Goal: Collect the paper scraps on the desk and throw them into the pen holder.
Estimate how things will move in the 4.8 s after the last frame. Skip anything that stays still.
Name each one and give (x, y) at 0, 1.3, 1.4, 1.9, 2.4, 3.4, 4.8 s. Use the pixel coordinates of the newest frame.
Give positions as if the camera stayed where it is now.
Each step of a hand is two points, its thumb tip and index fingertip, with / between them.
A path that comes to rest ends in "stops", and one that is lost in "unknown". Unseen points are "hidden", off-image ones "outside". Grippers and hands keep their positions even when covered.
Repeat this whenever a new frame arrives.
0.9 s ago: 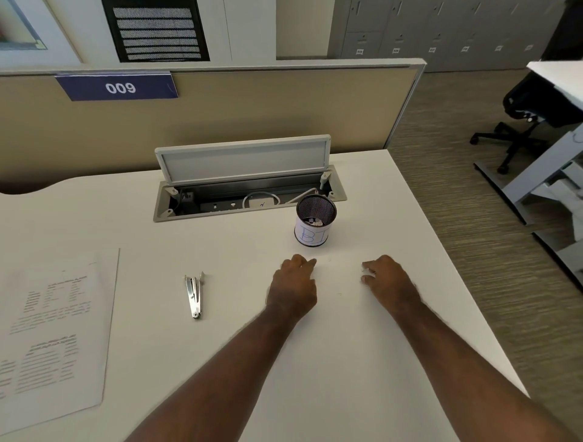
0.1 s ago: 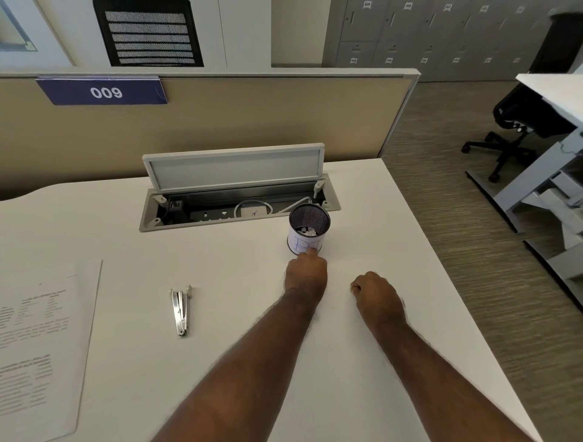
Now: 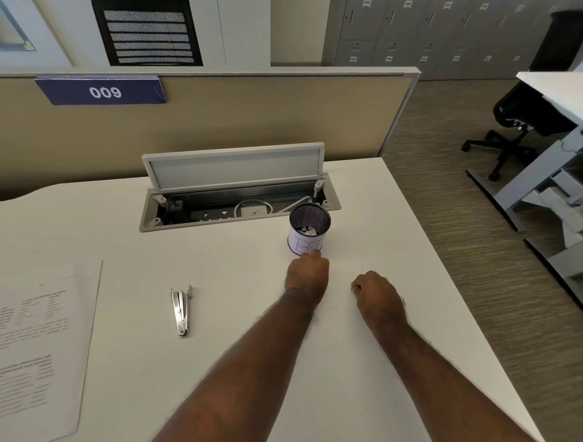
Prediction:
left hand: (313, 267)/(315, 265) (300, 214)/(300, 215) (304, 207)/(298, 216) (312, 301)/(316, 291) (311, 301)/(312, 302) (308, 300)/(315, 300) (292, 316)/(288, 291)
right hand: (360, 285)/(356, 290) (320, 216)/(315, 217) (326, 217)/(324, 218) (326, 283)/(322, 280) (343, 285)/(340, 289) (321, 211)/(321, 216) (339, 280)/(336, 279)

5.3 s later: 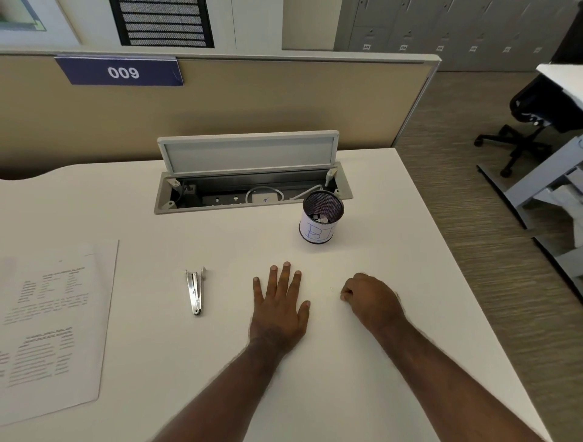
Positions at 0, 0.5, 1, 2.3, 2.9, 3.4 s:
right hand: (347, 294)/(346, 298) (348, 263)/(348, 268) (334, 203)/(327, 203) (344, 321)/(342, 311) (336, 203)/(336, 208) (332, 202)/(330, 206)

